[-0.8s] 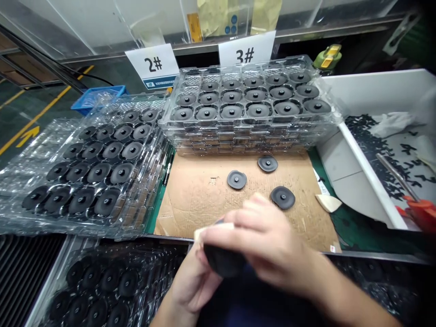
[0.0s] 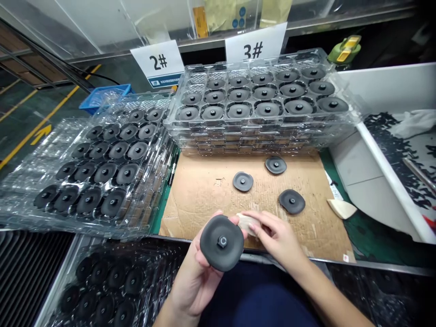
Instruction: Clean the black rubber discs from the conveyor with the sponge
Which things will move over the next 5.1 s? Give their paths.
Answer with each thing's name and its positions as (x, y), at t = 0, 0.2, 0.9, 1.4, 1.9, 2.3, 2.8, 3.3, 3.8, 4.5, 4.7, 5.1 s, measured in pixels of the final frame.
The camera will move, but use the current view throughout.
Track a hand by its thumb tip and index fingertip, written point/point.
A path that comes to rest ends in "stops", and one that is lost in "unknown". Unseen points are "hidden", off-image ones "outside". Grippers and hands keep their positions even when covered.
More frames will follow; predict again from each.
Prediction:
black rubber disc: (222, 243) (228, 245) (219, 243) (222, 242) (218, 235) (213, 236) (221, 239) (210, 236) (193, 240) (178, 234) (172, 232) (185, 242)
cream wedge-shaped sponge: (248, 223) (242, 219) (262, 266) (224, 250) (262, 228) (218, 249) (234, 238) (242, 218) (178, 223) (159, 226) (211, 219) (218, 218)
left hand: (201, 251)/(219, 216) (213, 254)/(225, 218) (202, 262)/(213, 216) (217, 250)/(216, 215) (199, 237)/(210, 211) (215, 242)/(211, 219) (208, 247)/(214, 215) (189, 239)/(210, 212) (176, 235)/(196, 212) (171, 233)/(180, 211) (165, 241)/(175, 210) (160, 252)/(185, 212)
right hand: (253, 224)/(243, 215) (260, 237)/(242, 223) (269, 262)/(255, 251) (255, 251)/(224, 241) (265, 229)/(253, 220) (221, 258)/(200, 247) (259, 247)/(235, 236) (245, 218)/(235, 211) (199, 217)/(181, 213) (179, 227)/(165, 214) (210, 218)/(200, 213) (228, 215)/(217, 207)

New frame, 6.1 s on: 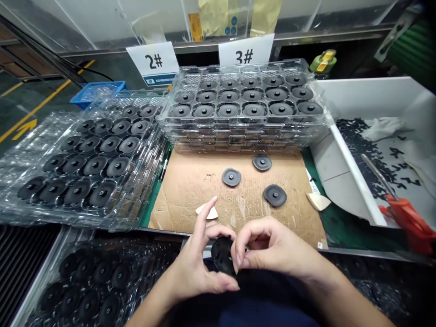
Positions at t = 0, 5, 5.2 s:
black rubber disc: (225, 256) (257, 234) (263, 240)
left hand: (238, 284)/(212, 200) (242, 218)/(257, 210) (241, 229)/(260, 210)
right hand: (241, 268)/(238, 262) (378, 280)/(376, 266) unknown

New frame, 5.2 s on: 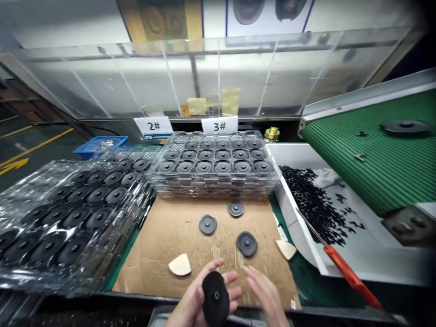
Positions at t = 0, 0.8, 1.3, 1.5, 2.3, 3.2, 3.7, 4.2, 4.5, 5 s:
black rubber disc: (216, 297) (164, 303) (137, 284) (132, 280) (156, 279) (172, 291) (182, 299) (174, 288) (170, 282) (163, 274)
cream wedge-shaped sponge: (180, 265) (180, 265) (181, 266) (186, 266) (158, 297) (176, 306) (221, 257) (133, 312) (142, 288) (205, 255)
left hand: (195, 285)/(220, 263) (153, 303)/(174, 273) (121, 291)/(142, 267) (115, 287)/(134, 264) (152, 283)/(164, 258) unknown

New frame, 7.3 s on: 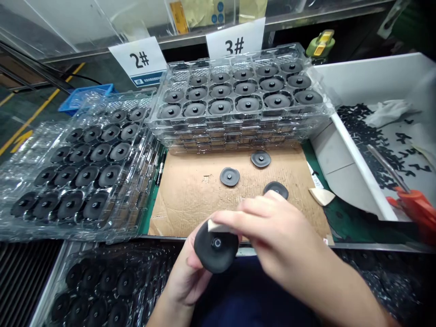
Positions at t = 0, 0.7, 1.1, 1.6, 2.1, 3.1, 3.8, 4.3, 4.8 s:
black rubber disc: (216, 244) (194, 229) (192, 242) (199, 233) (207, 233) (202, 223) (196, 235) (214, 246) (210, 238)
cream wedge-shaped sponge: (218, 226) (227, 208) (177, 223) (191, 214) (240, 221) (231, 214) (181, 209) (184, 229) (241, 223)
left hand: (200, 247)/(217, 219) (173, 239)/(193, 208) (180, 236)/(189, 212) (179, 239)/(200, 209) (189, 240)/(208, 210) (187, 229)/(199, 206) (196, 231)/(198, 209) (210, 238)/(222, 224) (204, 239)/(215, 215)
right hand: (224, 236)/(200, 234) (231, 212)/(221, 201) (189, 237)/(172, 220) (222, 216)/(200, 211) (247, 223)/(236, 214) (237, 212)/(227, 206) (198, 233)/(181, 216) (214, 222)/(193, 222) (244, 219)/(234, 213)

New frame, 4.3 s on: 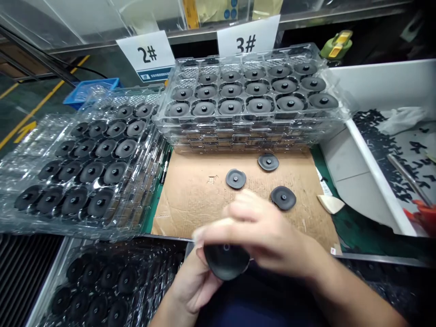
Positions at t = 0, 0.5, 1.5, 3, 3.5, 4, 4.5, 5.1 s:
black rubber disc: (226, 254) (221, 245) (220, 240) (223, 259) (211, 240) (212, 229) (193, 235) (165, 229)
cream wedge-shaped sponge: (198, 236) (247, 227) (215, 219) (192, 250) (236, 210) (196, 243) (193, 238) (205, 217)
left hand: (223, 246)/(234, 231) (216, 246)/(226, 220) (217, 237)/(219, 216) (221, 250)/(221, 222) (197, 247)/(208, 215) (207, 244)/(204, 211) (181, 245)/(188, 213) (144, 239)/(174, 207)
right hand: (230, 231)/(207, 228) (252, 224)/(241, 218) (225, 237)/(209, 216) (230, 250)/(204, 248) (245, 212)/(230, 205) (224, 259)/(200, 237) (223, 247)/(201, 234) (226, 216)/(222, 207)

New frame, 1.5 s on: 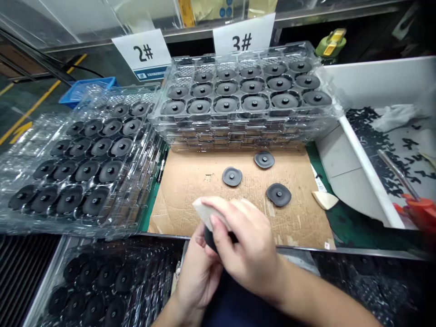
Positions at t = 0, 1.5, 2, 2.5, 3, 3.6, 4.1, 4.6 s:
black rubber disc: (215, 237) (217, 255) (206, 237) (207, 226) (187, 232) (161, 226) (142, 220) (137, 223)
cream wedge-shaped sponge: (206, 213) (182, 242) (230, 207) (185, 235) (184, 232) (200, 215) (75, 228) (151, 204)
left hand: (212, 234)/(214, 213) (215, 246)/(216, 220) (191, 243)/(204, 213) (201, 240)/(200, 209) (176, 241)/(183, 211) (139, 236)/(170, 205) (128, 239)/(152, 205) (122, 242)/(136, 205)
right hand: (218, 233)/(202, 212) (221, 244)/(197, 243) (240, 210)/(226, 203) (215, 254)/(193, 232) (217, 243)/(195, 230) (222, 214)/(218, 206) (142, 235)/(125, 221) (195, 211)/(187, 197)

